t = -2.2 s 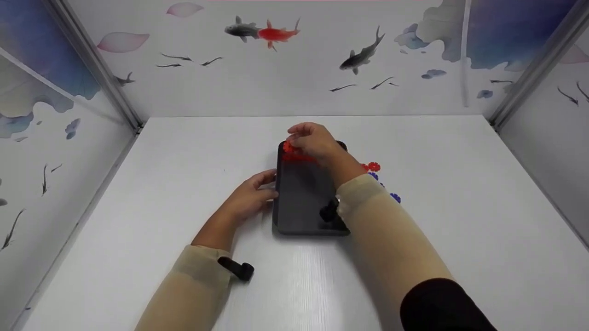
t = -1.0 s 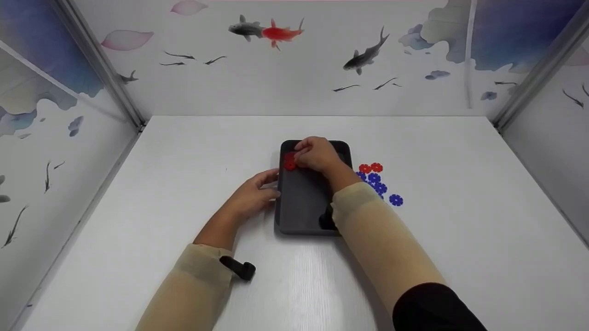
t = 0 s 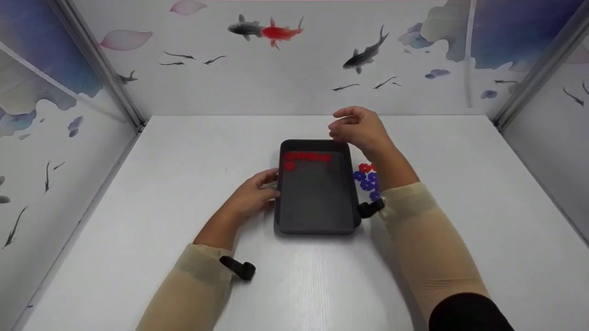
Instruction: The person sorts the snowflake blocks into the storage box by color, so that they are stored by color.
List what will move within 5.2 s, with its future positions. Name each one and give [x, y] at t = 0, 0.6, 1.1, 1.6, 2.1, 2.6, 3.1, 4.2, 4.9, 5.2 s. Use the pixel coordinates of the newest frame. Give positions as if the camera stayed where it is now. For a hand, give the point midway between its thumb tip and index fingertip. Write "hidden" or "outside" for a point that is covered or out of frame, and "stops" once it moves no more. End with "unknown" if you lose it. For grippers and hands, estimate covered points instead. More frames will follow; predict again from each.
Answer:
red snowflake block: [374, 167] [374, 167] [374, 167] [374, 167] [376, 167] [377, 166] [378, 165] [366, 150] [314, 146] [304, 140]
right hand: [335, 123] [383, 138] [381, 157] [381, 165] [380, 165] [380, 165] [378, 165] [366, 150] [318, 141] [309, 133]

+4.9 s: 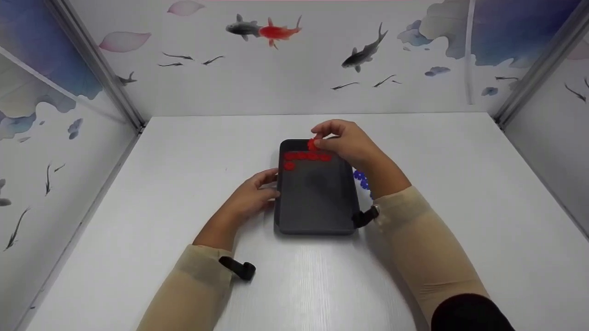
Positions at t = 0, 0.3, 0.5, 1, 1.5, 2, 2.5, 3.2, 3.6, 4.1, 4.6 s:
red snowflake block: [313, 145] [303, 140] [302, 142] [301, 160] [300, 165] stops
right hand: [317, 140] [308, 133] [307, 134] [306, 153] [307, 157] [308, 155] [303, 145] [357, 146] [365, 152] [366, 165] [365, 164]

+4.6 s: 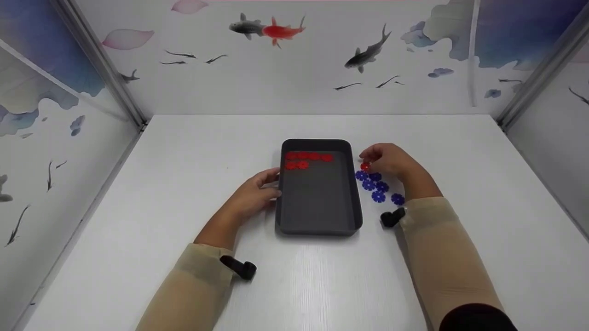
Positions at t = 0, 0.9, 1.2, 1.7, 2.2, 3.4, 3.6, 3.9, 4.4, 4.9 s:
red snowflake block: [365, 166] [365, 154] [357, 149] [324, 148] [316, 158] [315, 165] stops
right hand: [367, 165] [371, 148] [362, 142] [328, 142] [322, 150] [320, 150] [324, 141] [342, 139] [372, 151] [386, 159]

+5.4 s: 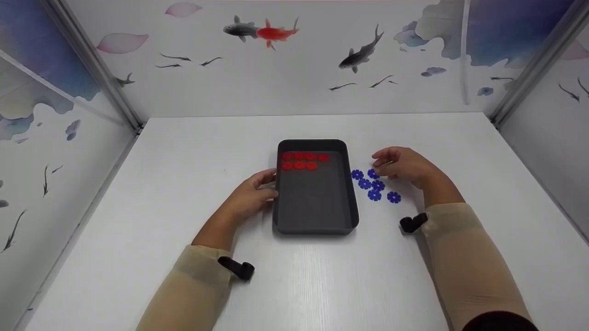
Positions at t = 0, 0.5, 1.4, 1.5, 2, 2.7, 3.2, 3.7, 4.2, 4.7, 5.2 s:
blue snowflake block: [373, 173] [374, 172] [375, 171] [375, 167] [348, 154] [296, 149] [286, 168] [286, 181] stops
right hand: [377, 167] [376, 170] [380, 165] [379, 161] [353, 149] [300, 143] [289, 161] [292, 173] [291, 170] [305, 152] [360, 160]

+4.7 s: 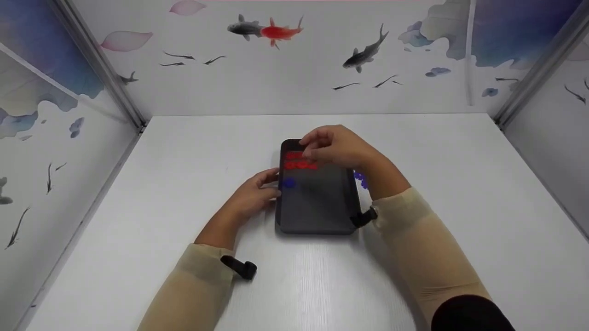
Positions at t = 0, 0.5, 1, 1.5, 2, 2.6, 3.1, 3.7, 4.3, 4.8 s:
blue snowflake block: [397, 197] [397, 197] [397, 197] [397, 197] [396, 194] [398, 194] [372, 171] [318, 154] [298, 161] [302, 176]
right hand: [308, 151] [364, 161] [396, 173] [398, 189] [399, 193] [401, 193] [377, 171] [325, 153] [303, 158] [306, 170]

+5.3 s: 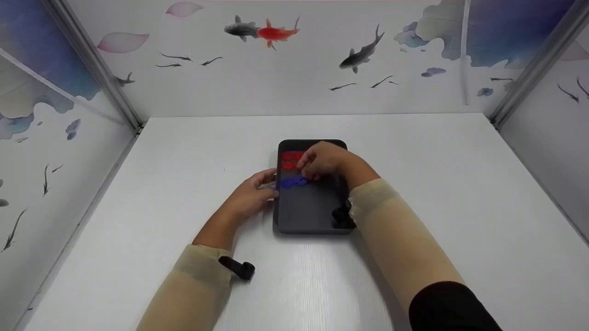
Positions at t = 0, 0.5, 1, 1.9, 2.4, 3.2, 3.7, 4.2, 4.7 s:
blue snowflake block: [378, 185] [378, 185] [378, 185] [378, 185] [377, 185] [380, 182] [379, 174] [356, 163] [327, 156]
right hand: [306, 174] [308, 153] [342, 151] [380, 169] [383, 183] [385, 183] [384, 173] [360, 160] [331, 152]

